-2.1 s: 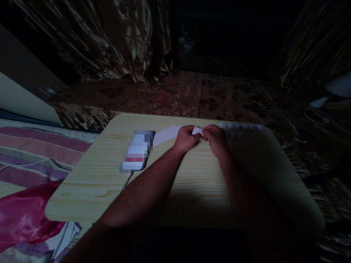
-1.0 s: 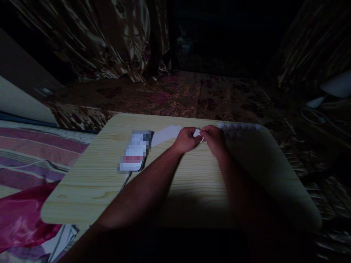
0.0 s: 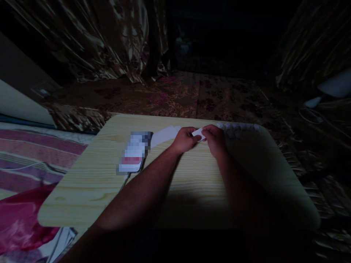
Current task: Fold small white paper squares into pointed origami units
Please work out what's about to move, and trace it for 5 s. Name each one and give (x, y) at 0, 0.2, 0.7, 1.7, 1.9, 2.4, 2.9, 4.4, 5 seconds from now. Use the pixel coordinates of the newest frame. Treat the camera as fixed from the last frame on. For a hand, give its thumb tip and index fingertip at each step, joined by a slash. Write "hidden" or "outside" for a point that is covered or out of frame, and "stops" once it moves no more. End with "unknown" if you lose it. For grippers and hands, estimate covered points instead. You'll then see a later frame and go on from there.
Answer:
small folded white paper: (199, 133) (199, 133) (199, 134) (200, 134) (200, 135) (200, 136) (199, 138) (194, 133) (192, 130)
left hand: (202, 138)/(199, 138) (202, 138)/(199, 139) (202, 138)/(199, 139) (198, 128)/(198, 131) (198, 129)/(198, 131) (201, 132)/(198, 134) (200, 132)/(197, 132) (192, 127)/(191, 129) (198, 132)/(197, 131)

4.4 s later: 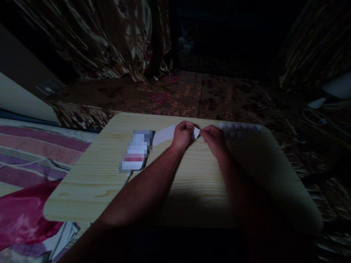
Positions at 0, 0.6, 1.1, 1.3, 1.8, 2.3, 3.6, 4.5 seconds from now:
left hand: (195, 127)/(193, 128) (200, 132)/(199, 130) (197, 129)/(195, 128) (198, 129)/(195, 128) (198, 129)/(196, 129) (197, 125)/(196, 128) (197, 126)/(197, 125) (200, 130)/(200, 129)
right hand: (200, 131)/(202, 134) (201, 131)/(201, 133) (200, 133)/(201, 134) (200, 132)/(201, 132) (200, 133)/(201, 135) (203, 132)/(204, 133) (201, 130)/(201, 128) (205, 127)/(210, 127)

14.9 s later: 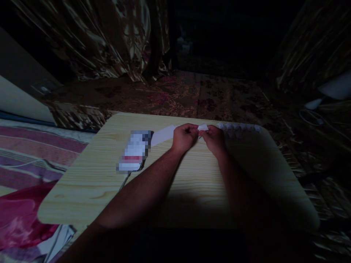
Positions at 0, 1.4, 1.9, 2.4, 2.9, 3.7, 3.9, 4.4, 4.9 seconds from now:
small folded white paper: (202, 129) (199, 131) (199, 132) (198, 132) (198, 132) (198, 135) stops

